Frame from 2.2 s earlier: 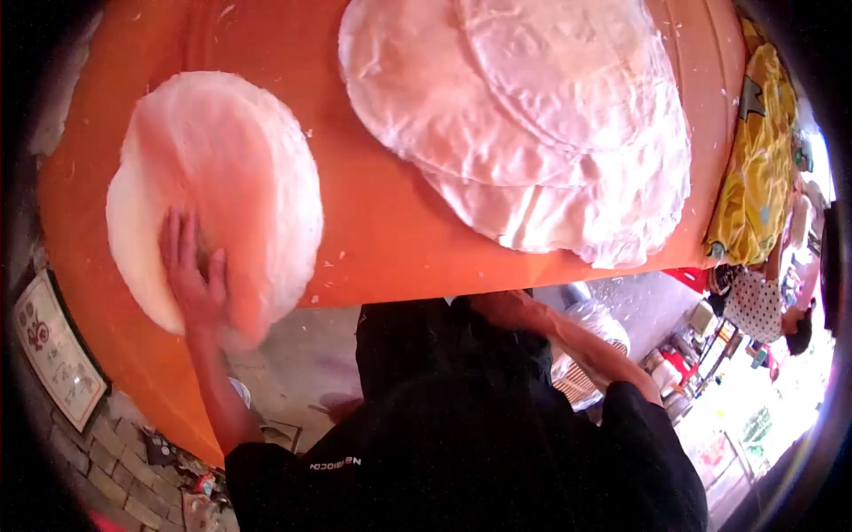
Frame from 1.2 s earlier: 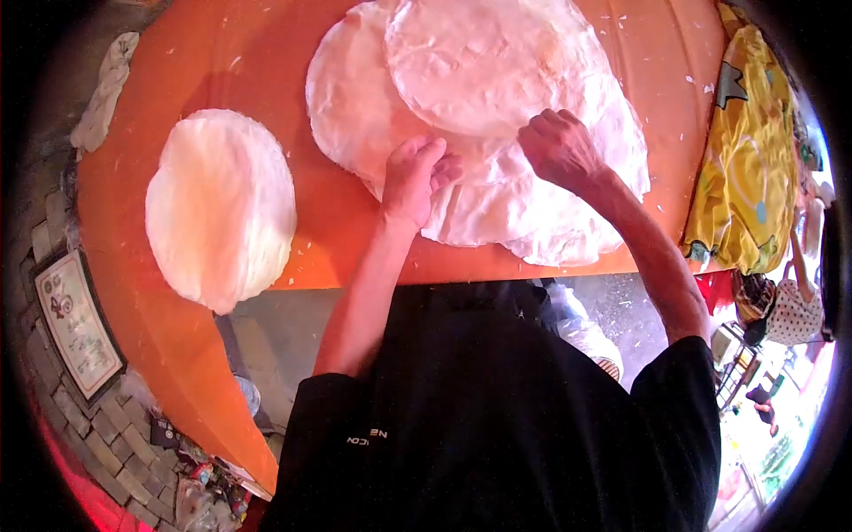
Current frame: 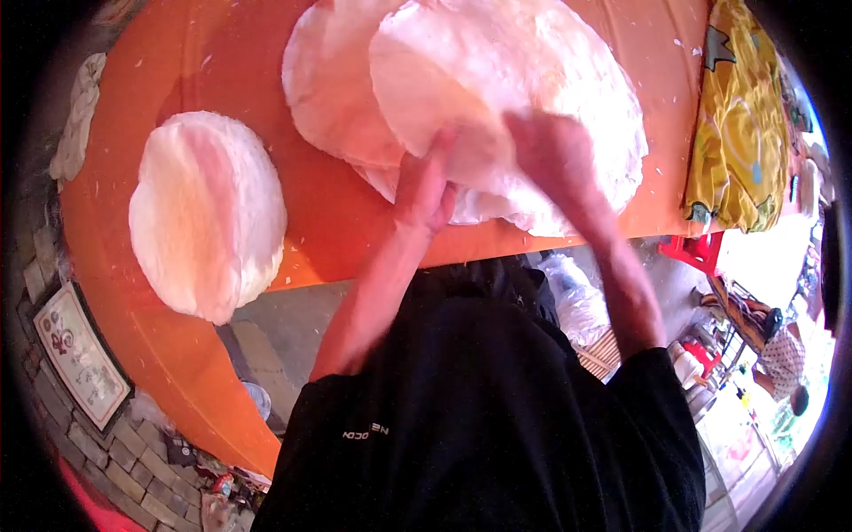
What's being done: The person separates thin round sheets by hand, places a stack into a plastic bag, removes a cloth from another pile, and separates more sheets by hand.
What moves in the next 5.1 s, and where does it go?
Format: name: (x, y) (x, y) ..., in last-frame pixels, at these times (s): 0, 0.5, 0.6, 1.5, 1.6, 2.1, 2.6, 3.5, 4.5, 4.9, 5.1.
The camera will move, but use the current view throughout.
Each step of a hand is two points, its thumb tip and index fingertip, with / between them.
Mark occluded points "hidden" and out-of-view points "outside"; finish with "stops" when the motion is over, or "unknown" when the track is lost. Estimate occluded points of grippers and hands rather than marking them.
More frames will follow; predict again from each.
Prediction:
bunch of thin round white sheets: (490, 82) (470, 90) (474, 89) (450, 107) (450, 108) (573, 20) (402, 46) (406, 68) (599, 33) (417, 87) (425, 108)
left hand: (445, 131)/(449, 117) (397, 150)/(420, 139) (393, 155)/(422, 145) (371, 175)/(410, 159) (381, 174)/(409, 160) (341, 172)/(349, 162) (327, 162)/(327, 153) (356, 128)/(365, 121) (368, 192)/(381, 182) (359, 196)/(378, 190) (360, 203)/(381, 200)
right hand: (520, 130)/(524, 135) (490, 171)/(486, 165) (493, 162)/(488, 160) (447, 204)/(449, 193) (443, 219)/(433, 192) (541, 69)/(548, 56) (439, 103)/(427, 98) (355, 142)/(370, 112) unknown

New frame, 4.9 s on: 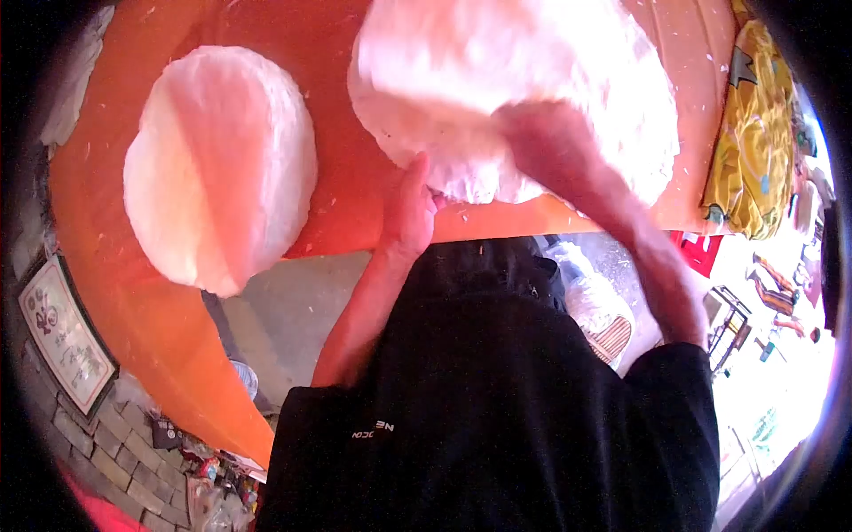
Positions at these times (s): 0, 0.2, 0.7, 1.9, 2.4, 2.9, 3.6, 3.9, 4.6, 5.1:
bunch of thin round white sheets: (486, 53) (486, 77) (480, 61) (518, 47) (510, 33) (505, 7) (529, 17) (511, 33) (562, 36) (532, 73)
left hand: (419, 155)/(437, 151) (416, 163)/(437, 163) (420, 143)/(447, 135) (482, 102)/(498, 102) (458, 84)/(494, 79) (495, 74)/(505, 71) (483, 101)/(485, 114) (473, 109)/(484, 116) (438, 165)/(443, 162) (457, 178)/(462, 177)
right hand: (527, 124)/(522, 120) (506, 150)/(504, 146) (520, 109)/(526, 107) (533, 87)/(523, 81) (519, 101)/(518, 79) (562, 67)/(566, 60) (569, 82)/(558, 74) (527, 120)/(517, 90) (591, 115)/(583, 114) (574, 156)/(564, 152)

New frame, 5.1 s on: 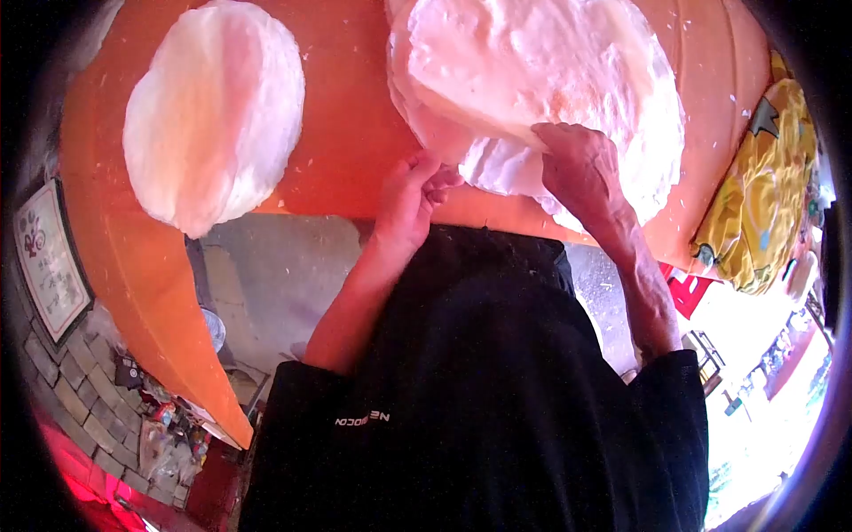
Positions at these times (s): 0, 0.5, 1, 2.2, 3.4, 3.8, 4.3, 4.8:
bunch of thin round white sheets: (526, 64) (514, 76) (518, 61) (513, 72) (756, 123) (512, 80) (510, 119) (578, 100)
left hand: (431, 156)/(437, 157) (449, 151)/(461, 144) (439, 120)/(466, 114) (426, 130)/(461, 126) (408, 194)/(400, 190) (441, 213)/(440, 209) (465, 202)/(466, 179) (460, 191)/(477, 175)
right hand: (556, 155)/(545, 149) (514, 169)/(511, 143) (521, 138)/(521, 130) (468, 167)/(470, 134) (726, 110)/(716, 90) (547, 155)/(534, 147) (515, 231)/(518, 180) (619, 126)/(617, 108)

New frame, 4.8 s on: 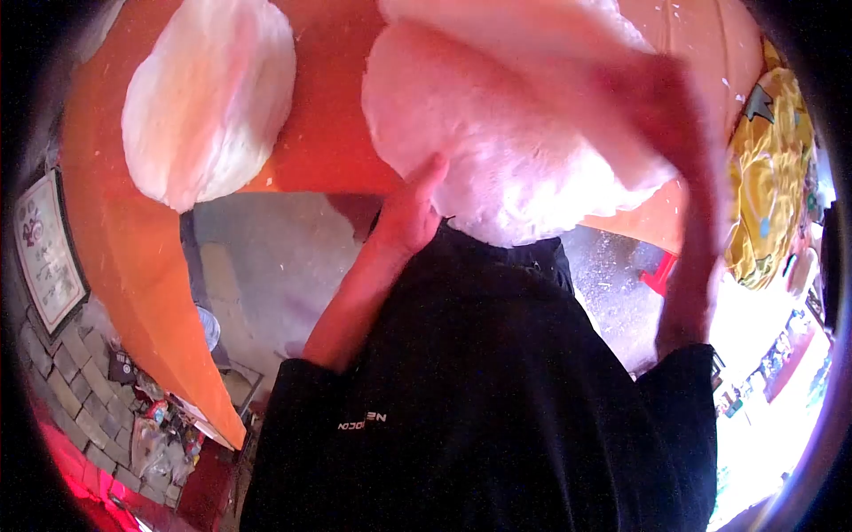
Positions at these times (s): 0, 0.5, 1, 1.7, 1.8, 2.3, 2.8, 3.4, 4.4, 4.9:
bunch of thin round white sheets: (559, 60) (537, 31) (483, 79) (478, 91) (401, 159) (488, 59) (484, 57) (159, 103) (206, 93) hidden
left hand: (444, 156)/(462, 144) (417, 150)/(444, 134) (401, 153)/(445, 145) (344, 105)/(375, 90) (330, 93)/(356, 77) (355, 81)/(356, 70) (363, 75)/(357, 69) (96, 171)/(100, 160) (160, 169)/(168, 164) (101, 167)/(95, 165)
right hand: (602, 81)/(599, 67) (546, 123)/(542, 117) (454, 175)/(465, 169) (389, 96)/(408, 72) (480, 62)/(478, 19) (601, 72)/(592, 57) (607, 37)/(602, 26) outside (230, 35)/(255, 3) (507, 170)/(531, 109)

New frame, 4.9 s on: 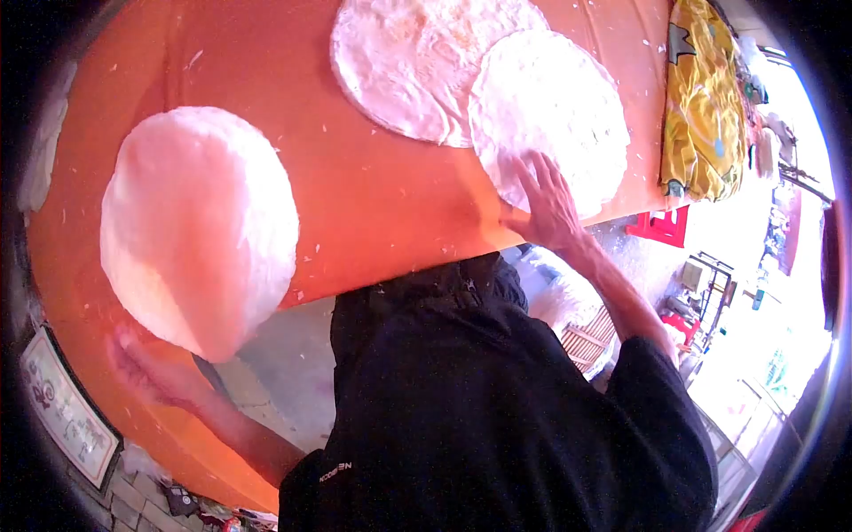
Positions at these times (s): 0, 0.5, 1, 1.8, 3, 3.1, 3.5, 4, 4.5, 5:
small bunch of thin round white sheets: (549, 122) (580, 106) (553, 19) (465, 44) (459, 110) (466, 110) (490, 153) (479, 128) (209, 233) (176, 283)
thin round white sheet: (419, 60) (419, 60) (419, 60) (373, 82) hidden hidden hidden hidden hidden hidden
left hand: (127, 338)/(114, 336) (391, 135)/(388, 133) (393, 116)/(401, 116) (415, 88)/(415, 81) (386, 193)/(411, 179) (386, 193)/(401, 184) (367, 176)/(403, 152) (374, 179)/(365, 169) (132, 333)/(120, 312) (172, 345)/(167, 343)
right hand: (511, 215)/(518, 158) (586, 179)/(580, 172) (540, 66)/(535, 69) (438, 106)/(437, 81) (433, 212)/(437, 190) (426, 212)/(430, 188) (533, 95)/(493, 86) (550, 108)/(540, 98) outside (208, 166)/(227, 102)

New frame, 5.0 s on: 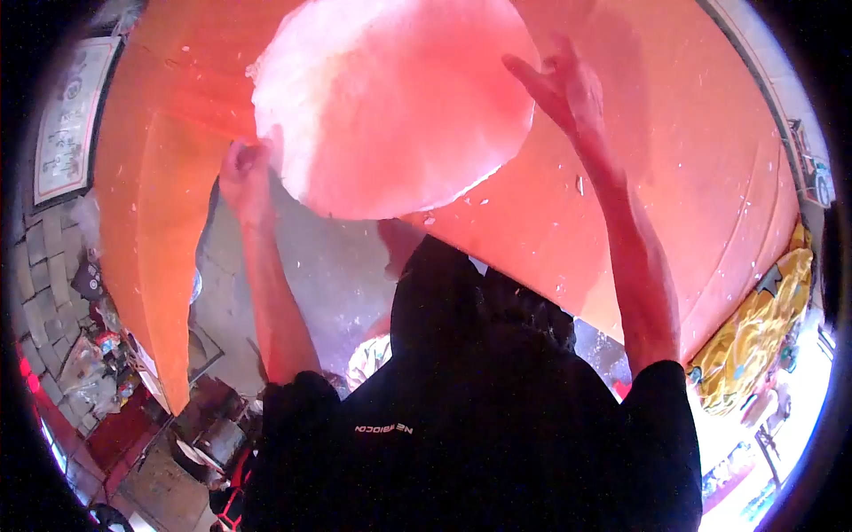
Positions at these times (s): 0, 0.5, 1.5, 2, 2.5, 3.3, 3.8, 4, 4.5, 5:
thick stack of round white sheets: (393, 113) (397, 121) (429, 144) hidden hidden (626, 236) (641, 217) (626, 234) (616, 239) (612, 244)
white printed cloth: (370, 359) (370, 359) (370, 359) (370, 359) (370, 359) (370, 359) (412, 397) (415, 414) (348, 253) hidden
left hand: (267, 144)/(257, 139) (282, 134)/(294, 124) (287, 133)/(301, 126) unknown
right hand: (509, 65)/(554, 47) (499, 59)/(518, 50) (501, 31)/(486, 38) unknown

